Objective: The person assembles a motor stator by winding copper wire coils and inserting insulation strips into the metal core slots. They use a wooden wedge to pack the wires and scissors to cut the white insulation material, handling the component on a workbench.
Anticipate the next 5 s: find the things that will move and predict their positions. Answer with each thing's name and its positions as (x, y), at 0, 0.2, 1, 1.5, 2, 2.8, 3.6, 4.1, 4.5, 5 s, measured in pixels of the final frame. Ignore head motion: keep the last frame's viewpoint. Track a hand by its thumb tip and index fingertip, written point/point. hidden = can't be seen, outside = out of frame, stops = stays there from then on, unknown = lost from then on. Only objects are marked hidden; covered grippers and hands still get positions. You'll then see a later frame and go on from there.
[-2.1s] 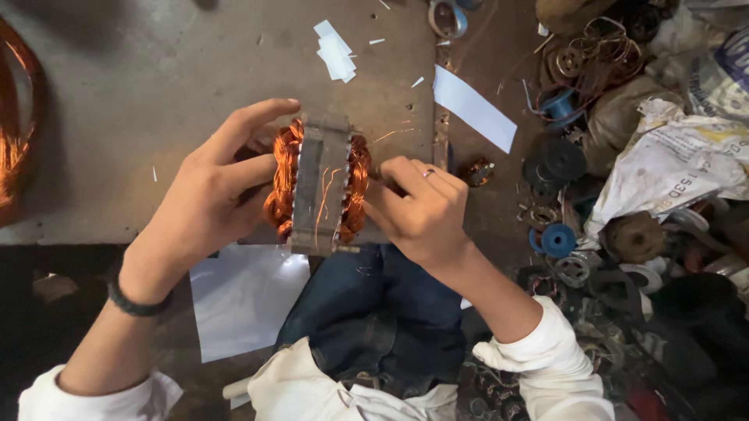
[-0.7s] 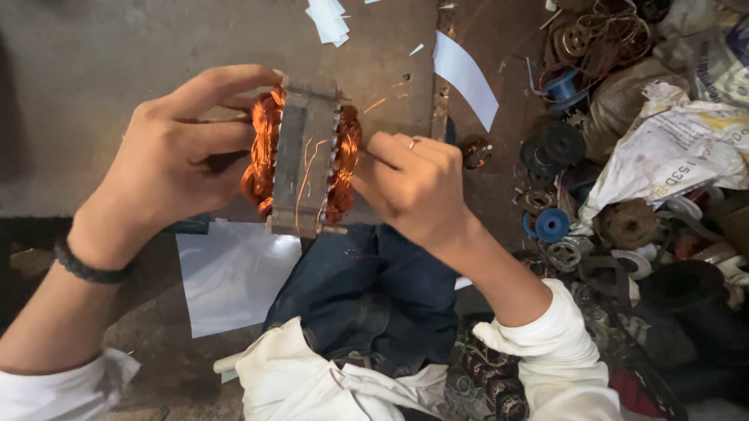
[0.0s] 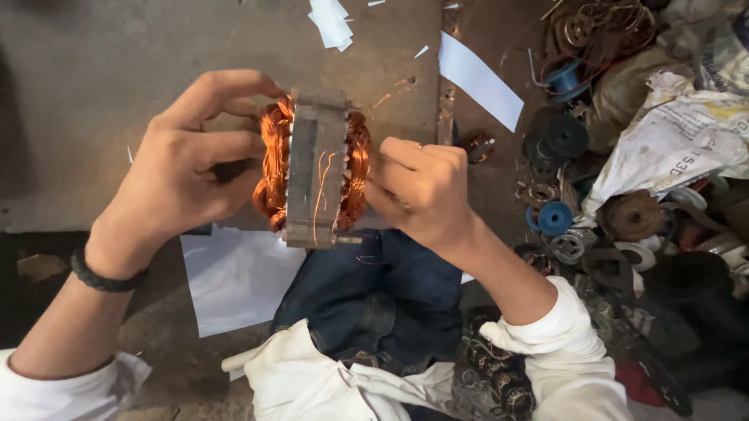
motor stator with copper windings: (314, 170) (315, 166) (305, 152) (309, 153) (305, 156) (317, 167) (320, 169) (323, 176) (329, 155) (321, 174)
left hand: (262, 164)/(267, 154) (265, 165)/(271, 151) (257, 172)/(241, 174) (269, 167)/(275, 146) (269, 165)/(279, 130) (260, 165)/(261, 165) (267, 169)/(275, 156) (248, 193)/(275, 177) (262, 226)/(267, 207) (310, 245)/(291, 178)
right hand: (362, 183)/(377, 179) (366, 187)/(378, 180) (366, 177)/(373, 171) (363, 175)/(374, 172) (353, 176)/(369, 171) (365, 191)/(382, 189) (368, 194)/(386, 191) (370, 199)/(382, 182) (382, 191)/(390, 197) (406, 254)/(406, 224)

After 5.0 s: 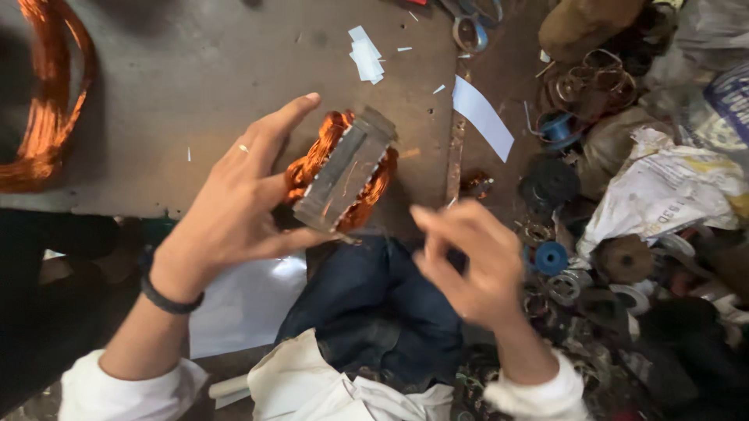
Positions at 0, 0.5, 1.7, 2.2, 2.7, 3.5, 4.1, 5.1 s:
motor stator with copper windings: (344, 173) (330, 166) (334, 167) (335, 169) (334, 169) (331, 168) (338, 166) (325, 158)
left hand: (330, 238)/(318, 175) (315, 235)/(313, 164) (320, 235)/(320, 162) (319, 225)/(318, 158) (321, 234)/(318, 163) (318, 232)/(318, 157) (331, 211)/(272, 119) (307, 191)/(275, 107)
right hand: (415, 252)/(417, 223) (524, 340)/(537, 335) (365, 195)/(374, 189) (367, 198)/(374, 191) (364, 204)/(372, 195) (363, 197)/(370, 192) (365, 198)/(372, 191) (366, 205)/(347, 186)

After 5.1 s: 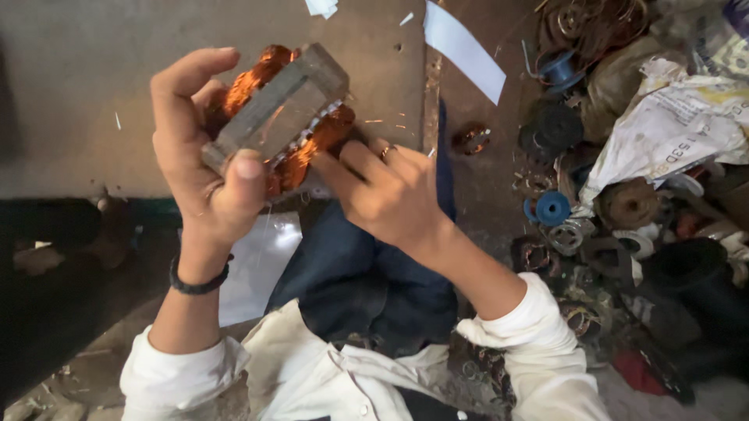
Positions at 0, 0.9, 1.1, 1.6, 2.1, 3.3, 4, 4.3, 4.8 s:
motor stator with copper windings: (279, 120) (301, 100) (294, 106) (289, 88) (294, 108) (276, 127) (262, 138) (265, 131) (273, 140)
left hand: (248, 155)/(213, 62) (303, 20)/outside outside outside (282, 59)/(270, 24) (294, 77)/(296, 75) (274, 76)/(280, 71) (269, 70)/(274, 70) (281, 84)/(278, 75)
right hand: (337, 174)/(312, 152) (313, 174)/(293, 144) (308, 166)/(301, 139) (311, 151)/(301, 132) (340, 161)/(344, 145) (317, 189)/(303, 172) (295, 183)/(275, 174) (304, 183)/(280, 176) (356, 120)/(352, 45)

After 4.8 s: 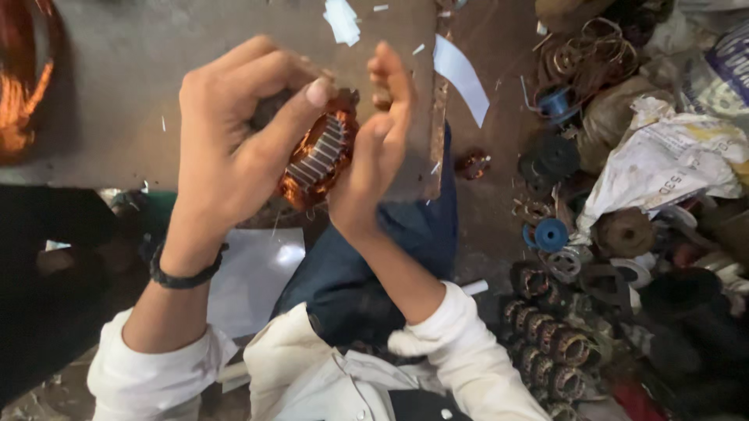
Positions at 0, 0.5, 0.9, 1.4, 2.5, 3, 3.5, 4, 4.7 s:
motor stator with copper windings: (307, 143) (306, 121) (342, 136) (336, 120) (315, 121) (276, 112) (274, 95) (289, 114) (281, 145)
wooden stick: hidden hidden hidden hidden hidden hidden outside (385, 230) (335, 245)
left hand: (319, 94)/(315, 87) (317, 97)/(304, 43) (351, 226)/(304, 168) (364, 214)/(313, 153) (310, 110)/(305, 51) (242, 79)/(246, 76) (262, 95)/(239, 43) (334, 159)/(295, 61) (334, 139)/(295, 76)
right hand: (380, 129)/(377, 65) (320, 179)/(323, 162) (353, 211)/(349, 143) (339, 203)/(359, 141) (358, 201)/(342, 118) unknown

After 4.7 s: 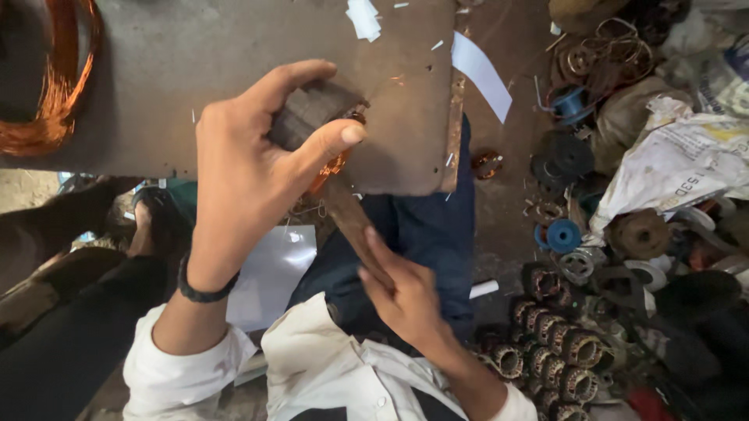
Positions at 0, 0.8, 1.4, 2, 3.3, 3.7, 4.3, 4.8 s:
motor stator with copper windings: (314, 126) (321, 112) (315, 102) (311, 112) (318, 100) (328, 94) (329, 96) (338, 104)
wooden stick: (357, 232) (420, 215) (403, 215) (418, 227) (616, 348) (569, 288) (403, 195) (414, 205)
left hand: (366, 120)/(328, 59) (370, 101)/(316, 35) (351, 170)/(266, 24) (362, 111)/(283, 19) (354, 81)/(278, 8) (375, 79)/(295, 8) (382, 67)/outside (373, 123)/(290, 11)
right hand: (375, 278)/(386, 239) (386, 259)/(409, 223) (404, 267)/(418, 224) (410, 282)/(425, 245) (425, 276)/(453, 238) (450, 306)/(454, 269) (377, 249)/(389, 211) (412, 257)/(429, 220)

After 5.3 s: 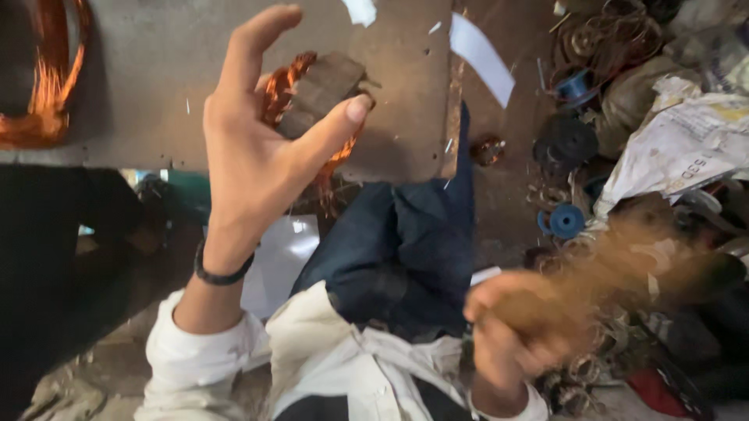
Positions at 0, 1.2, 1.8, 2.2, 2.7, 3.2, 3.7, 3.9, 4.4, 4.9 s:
motor stator with copper windings: (318, 108) (313, 123) (313, 152) (288, 101) (307, 110) (300, 117) (308, 102) (319, 83) (317, 97) (318, 94)
wooden stick: (597, 287) (363, 205) (411, 205) (402, 199) (350, 214) (386, 213) (355, 222) (408, 210) (504, 239) (551, 277)
left hand: (353, 118)/(288, 35) (339, 91)/(346, 89) (345, 168)/(245, 55) (341, 131)/outside (366, 124)/(278, 38) (353, 111)/(268, 30) (359, 84)/(253, 15) (360, 139)/(247, 29) (344, 97)/(266, 15) (363, 97)/(292, 18)
right hand: (477, 308)/(498, 276) (379, 248)/(392, 209) (403, 251)/(419, 212) (399, 246)/(414, 208) (375, 278)/(388, 242) (387, 267)/(402, 229) (383, 273)/(394, 226) (396, 272)/(410, 223) (453, 298)/(480, 258) (418, 279)/(426, 252)

